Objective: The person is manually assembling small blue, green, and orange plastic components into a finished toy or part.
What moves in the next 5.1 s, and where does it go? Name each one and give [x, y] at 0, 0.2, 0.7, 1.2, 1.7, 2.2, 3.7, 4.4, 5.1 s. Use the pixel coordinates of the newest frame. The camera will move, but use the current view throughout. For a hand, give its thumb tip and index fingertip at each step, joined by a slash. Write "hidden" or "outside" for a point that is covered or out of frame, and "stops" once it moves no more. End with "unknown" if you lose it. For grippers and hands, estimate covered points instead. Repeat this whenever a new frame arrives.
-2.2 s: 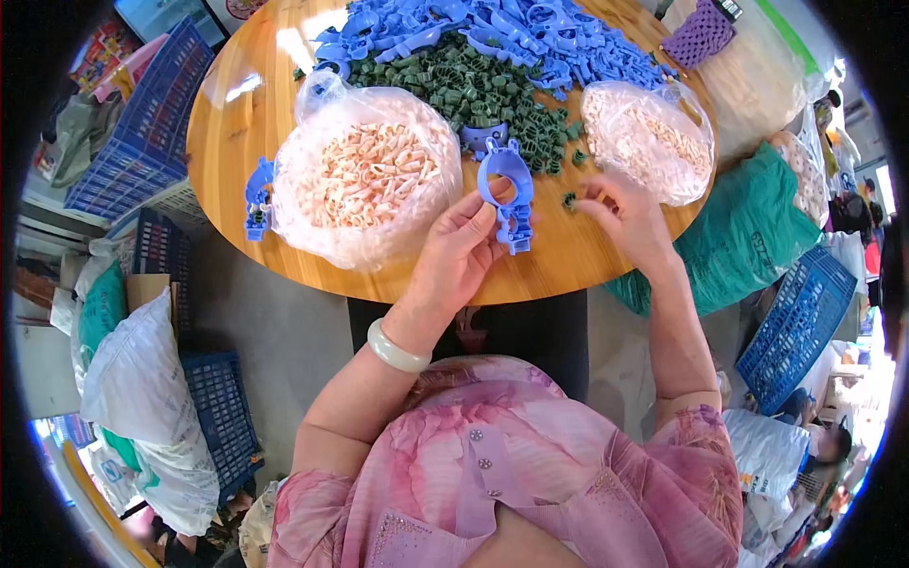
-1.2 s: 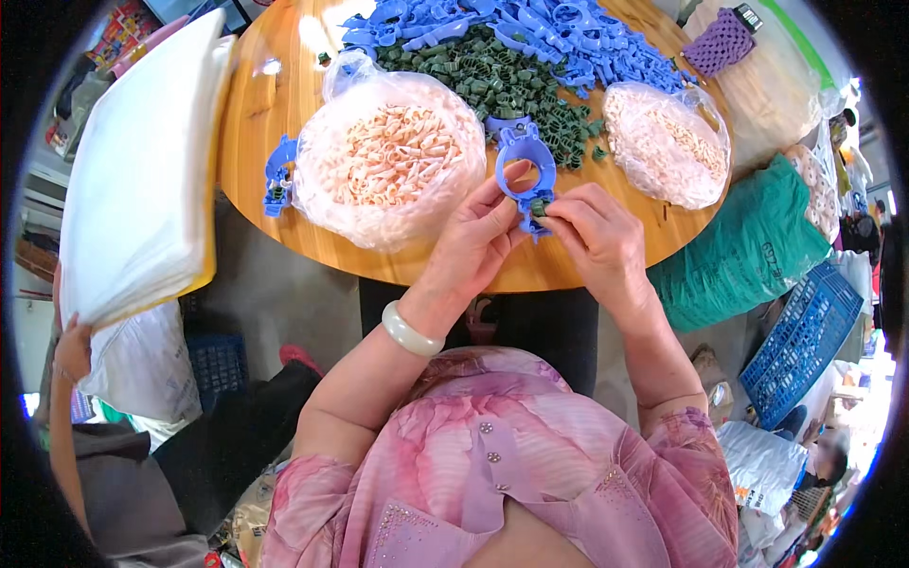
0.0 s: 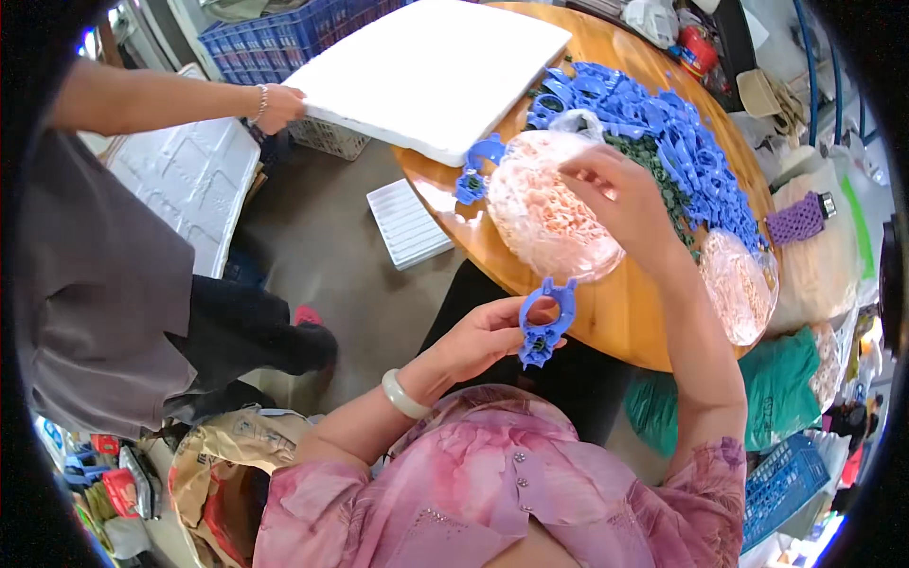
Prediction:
blue ring-shaped toy casing: [544, 324] [518, 328] [392, 259] [336, 250] [372, 256] [379, 256] [461, 258] [643, 307] [642, 300]
blue toy casing with fitted parts: [479, 169] [479, 169] [479, 171] [426, 151] [460, 113] [464, 126] stops
small dark green plastic gear: [537, 345] [511, 349] [397, 281] [344, 271] [376, 277] [383, 278] [459, 286] [632, 328] [631, 321]
left hand: [535, 332]/[554, 303] [506, 336]/[525, 309] [380, 276]/[395, 232] [320, 267]/[335, 228] [364, 276]/[370, 237] [367, 274]/[379, 238] [450, 267]/[470, 235] [635, 301]/[648, 295] [632, 298]/[645, 291]
right hand: [570, 183]/[568, 171] [508, 143]/[511, 132] [494, 145]/[493, 138] [444, 120]/[443, 117] [455, 89]/[454, 85] [455, 117]/[461, 108] [535, 180]/[532, 171] [674, 282]/[668, 272] [677, 248]/[676, 239]

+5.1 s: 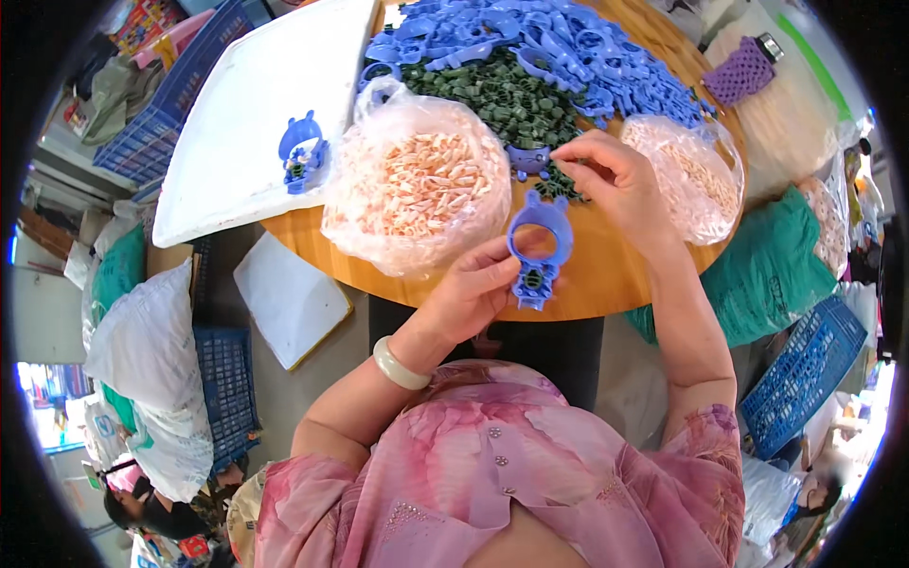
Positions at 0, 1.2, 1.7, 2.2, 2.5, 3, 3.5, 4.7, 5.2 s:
blue ring-shaped toy casing: [537, 251] [535, 226] [540, 223] [540, 229] [539, 236] [553, 231] [558, 244] [551, 243] [551, 231]
small dark green plastic gear: [533, 280] [536, 254] [553, 252] [549, 257] [556, 258] [567, 259] [567, 271] [562, 271] [564, 260]
small pale orange plastic piece: hidden [592, 153] [560, 244] [551, 257] [545, 265] [557, 262] [560, 270] [553, 270] [555, 260]
small pale orange plastic piece: hidden hidden hidden hidden hidden hidden hidden [693, 179] [613, 237]
left hand: [515, 259]/[545, 236] [516, 235]/[539, 205] [539, 252]/[540, 201] [548, 271]/[542, 204] [551, 279]/[540, 202] [559, 270]/[556, 205] [557, 276]/[561, 222] [547, 272]/[554, 225] [548, 257]/[553, 215]
right hand: [565, 170]/[560, 160] [597, 162]/[588, 147] [571, 253]/[568, 236] [566, 261]/[565, 251] [558, 267]/[562, 258] [624, 241]/[624, 222] [684, 172]/[684, 156] [701, 176]/[693, 161] [623, 232]/[612, 213]

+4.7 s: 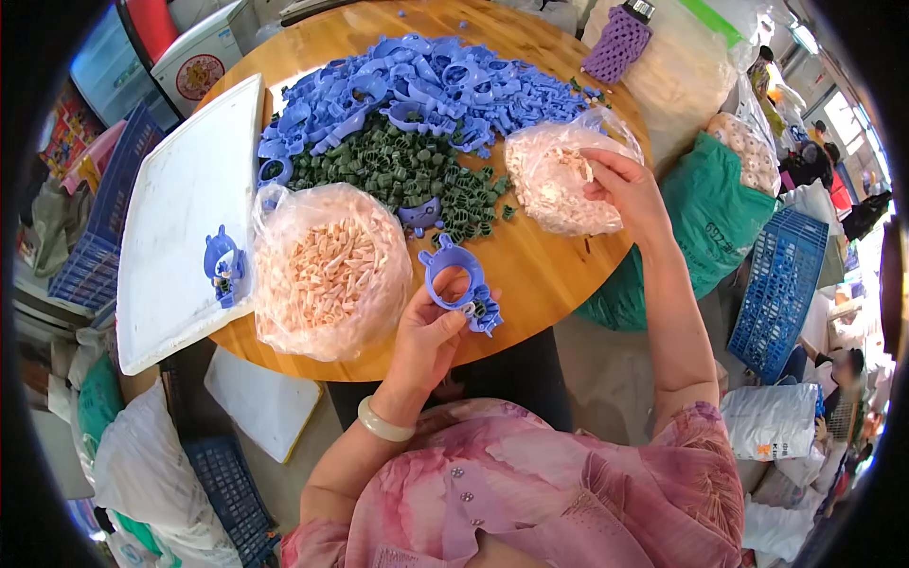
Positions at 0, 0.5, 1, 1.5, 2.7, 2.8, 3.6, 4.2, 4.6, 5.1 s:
blue ring-shaped toy casing: [460, 285] [457, 275] [460, 278] [465, 281] [470, 282] [472, 284] [488, 298] [508, 296] [512, 276] [494, 283]
small dark green plastic gear: [479, 308] [477, 298] [479, 300] [484, 302] hidden hidden [495, 326] [501, 321] [491, 305] [480, 288]
small pale orange plastic piece: [470, 310] [469, 300] [470, 303] [475, 305] [482, 307] [485, 309] [484, 323] [494, 313] hidden hidden
small pale orange plastic piece: [588, 172] [518, 260] [490, 281] [482, 285] [485, 289] [487, 291] [501, 314] [512, 317] hidden hidden
left hand: [464, 314]/[460, 267] [460, 300]/[456, 258] [464, 308]/[455, 260] [473, 312]/[458, 260] [480, 315]/[459, 260] [483, 319]/[460, 261] [477, 321]/[485, 273] [483, 315]/[480, 279] [501, 344]/[526, 313] [467, 290]/[470, 253]
right hand: [595, 166]/[583, 154] [526, 252]/[510, 237] [500, 281]/[492, 262] [496, 289]/[487, 274] [497, 298]/[500, 289] [496, 299]/[499, 292] [511, 279]/[507, 253] [520, 267]/[507, 255] [522, 258]/[510, 254] [518, 266]/[514, 259]

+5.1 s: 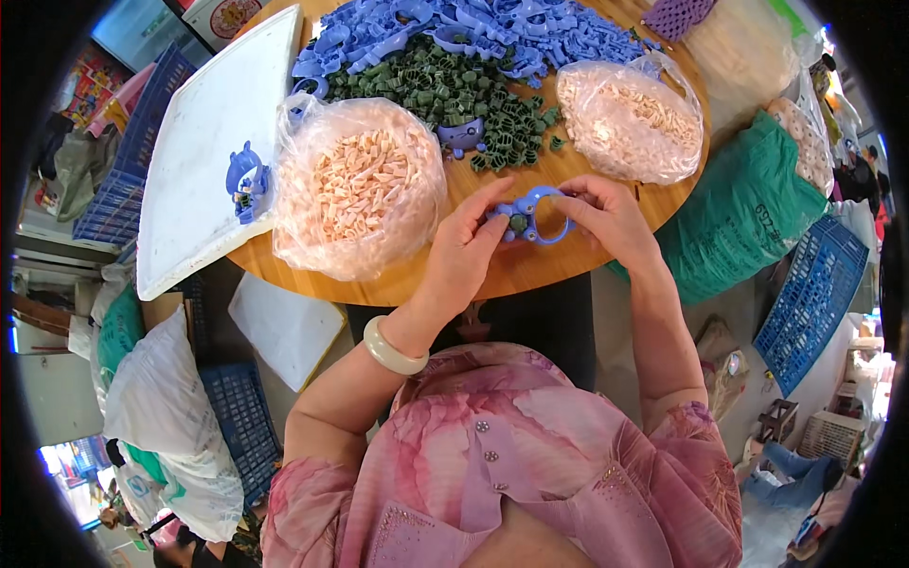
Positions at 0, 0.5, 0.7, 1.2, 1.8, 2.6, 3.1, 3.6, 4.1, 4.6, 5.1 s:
small blue plastic arm piece: hidden hidden hidden hidden [546, 84] [537, 192] [527, 192] [525, 194] [534, 189] stops
left hand: [503, 221]/[511, 182] [501, 219]/[510, 184] [502, 220]/[509, 184] [505, 217]/[509, 180] [500, 215]/[504, 180] [496, 203]/[503, 181] stops
right hand: [561, 203]/[557, 196] [555, 200]/[553, 193] [565, 165]/[560, 165] [551, 52]/[545, 42] [570, 80]/[565, 77] [558, 200]/[539, 183] [557, 200]/[535, 188] [556, 199]/[536, 191] [562, 197]/[542, 183] stops

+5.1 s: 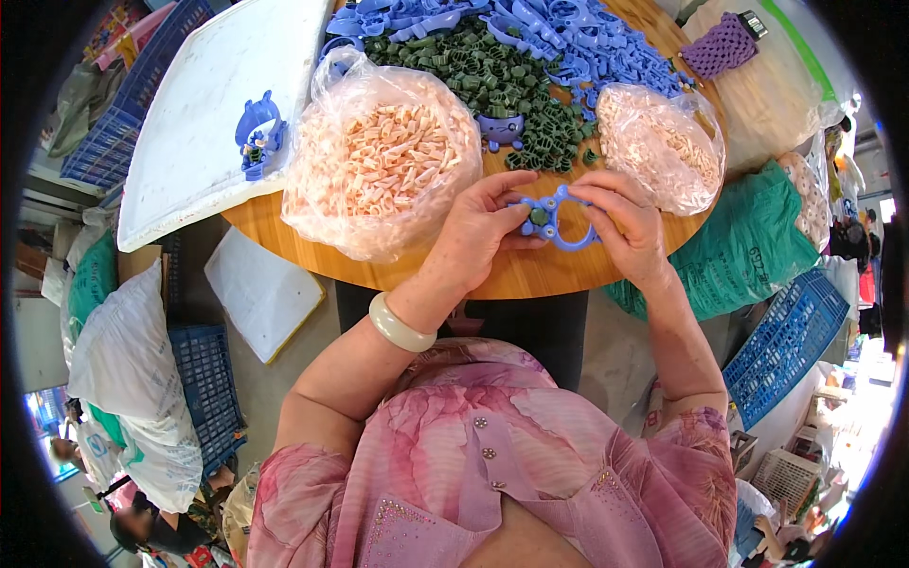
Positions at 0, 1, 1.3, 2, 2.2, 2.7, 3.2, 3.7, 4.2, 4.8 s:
blue ring-shaped toy casing: [558, 220] [558, 228] [559, 223] [559, 220] [557, 220] [553, 209] [550, 199] stops
small dark green plastic gear: [540, 217] [541, 219] [542, 217] [541, 217] [538, 217] [533, 206] stops
small blue plastic arm piece: [570, 195] [566, 201] [561, 200] [577, 198] [574, 197] [569, 185] [563, 173] stops
small blue plastic arm piece: hidden hidden hidden hidden hidden [599, 210] [573, 214] stops
right hand: [592, 209]/[577, 191] [595, 220]/[569, 205] [580, 215]/[569, 201] [594, 114]/[591, 105] [591, 114]/[589, 107] [613, 207]/[594, 192] [581, 228]/[579, 211] [567, 226]/[570, 206] stops

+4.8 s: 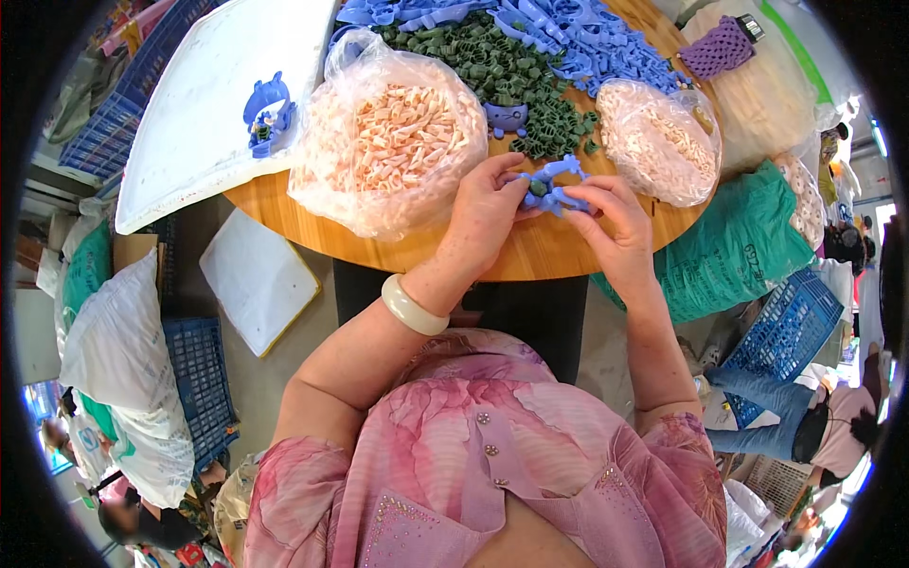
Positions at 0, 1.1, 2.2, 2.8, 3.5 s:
blue ring-shaped toy casing: [551, 186] [555, 193] [555, 197] [558, 196] [572, 166]
left hand: [527, 176]/[524, 158] [535, 179]/[530, 161] [534, 182]/[531, 162] [533, 184]/[534, 160] [529, 180]/[540, 140]
right hand: [572, 215]/[569, 192] [577, 215]/[573, 196] [570, 219]/[570, 204] [601, 204]/[610, 181] [605, 181]/[621, 141]

